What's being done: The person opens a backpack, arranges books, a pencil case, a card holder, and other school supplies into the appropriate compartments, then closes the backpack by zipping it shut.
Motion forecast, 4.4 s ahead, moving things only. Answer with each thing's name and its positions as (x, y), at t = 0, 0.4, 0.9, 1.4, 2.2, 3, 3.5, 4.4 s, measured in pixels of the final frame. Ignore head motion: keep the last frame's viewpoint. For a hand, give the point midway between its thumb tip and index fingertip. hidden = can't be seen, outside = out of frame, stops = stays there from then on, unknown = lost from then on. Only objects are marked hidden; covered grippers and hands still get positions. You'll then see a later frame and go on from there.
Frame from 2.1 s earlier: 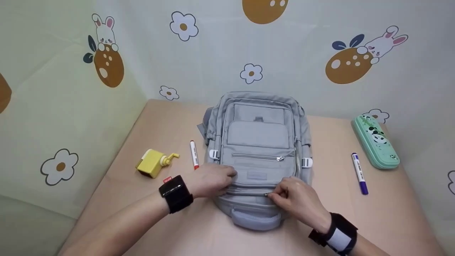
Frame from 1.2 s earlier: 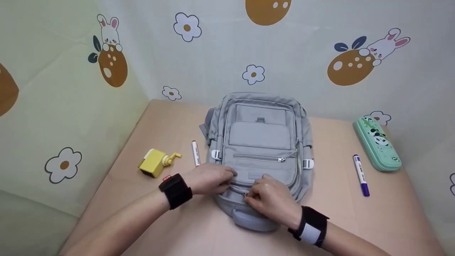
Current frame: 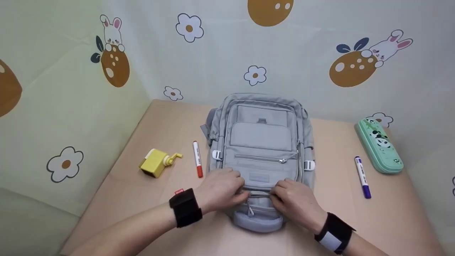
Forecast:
left hand: (239, 195) (241, 202) (224, 192) (215, 188) (216, 189) (208, 169) (208, 170) (213, 157)
right hand: (269, 198) (269, 198) (270, 199) (262, 198) (231, 192) (234, 191) (224, 187) (222, 183)

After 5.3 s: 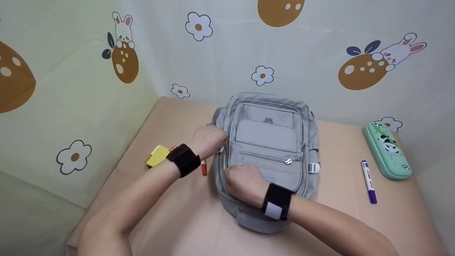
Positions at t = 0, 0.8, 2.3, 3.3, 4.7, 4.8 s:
left hand: (218, 143) (219, 131) (232, 187) (232, 184) (239, 122) (239, 122)
right hand: (228, 182) (228, 183) (295, 190) (294, 194) (300, 142) (300, 138)

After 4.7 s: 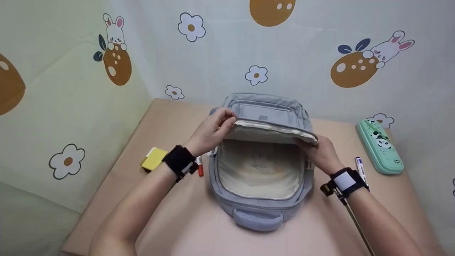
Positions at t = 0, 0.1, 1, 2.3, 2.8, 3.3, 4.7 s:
mint green panda pencil case: (380, 146) (380, 146) (380, 146) (376, 143) (379, 126) (356, 104) (280, 150)
right hand: (294, 140) (294, 136) (295, 125) (382, 158) (382, 139) (359, 127) (279, 153)

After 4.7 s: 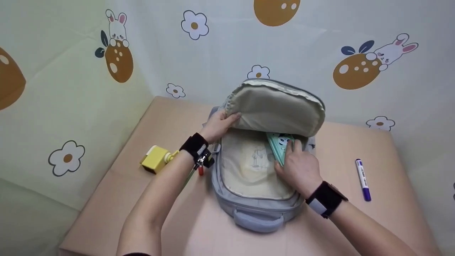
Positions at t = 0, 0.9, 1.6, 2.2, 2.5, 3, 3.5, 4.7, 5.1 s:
yellow hand-crank pencil sharpener: (156, 159) (156, 159) (156, 159) (156, 159) (156, 159) (156, 159) (156, 159) (169, 155) (217, 164)
left hand: (237, 118) (239, 119) (239, 120) (237, 121) (237, 120) (234, 122) (195, 129) (166, 156) (215, 165)
right hand: (281, 153) (275, 149) (308, 136) (297, 132) stops

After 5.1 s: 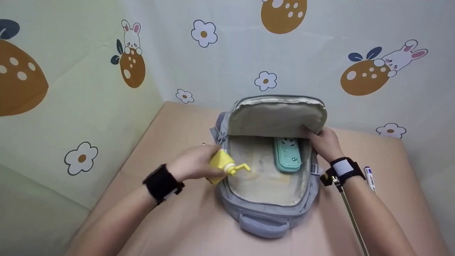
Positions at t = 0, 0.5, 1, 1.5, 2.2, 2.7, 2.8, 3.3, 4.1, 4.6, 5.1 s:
yellow hand-crank pencil sharpener: (221, 166) (263, 156) (263, 153) (264, 152) (262, 149) (257, 150) (257, 150) (257, 150) hidden hidden hidden
left hand: (221, 168) (260, 155) (261, 148) (260, 144) (253, 154) (234, 128) (235, 129) (234, 135) (233, 166) (228, 170) (228, 174)
right hand: (302, 134) (303, 135) (303, 135) (303, 134) (303, 135) (302, 133) (301, 133) (309, 141) (303, 172) (303, 179) (303, 184)

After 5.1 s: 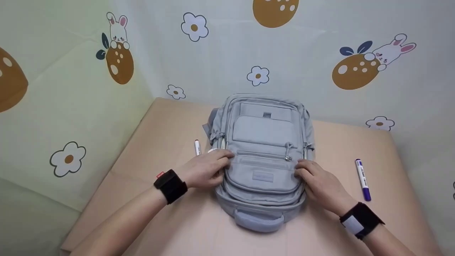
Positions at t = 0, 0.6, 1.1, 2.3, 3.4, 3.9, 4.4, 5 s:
left hand: (223, 171) (237, 174) (242, 170) (216, 137) (217, 140) (217, 150) stops
right hand: (297, 178) (291, 185) (278, 176) (223, 184) (227, 172) (227, 172) (236, 182) (237, 181)

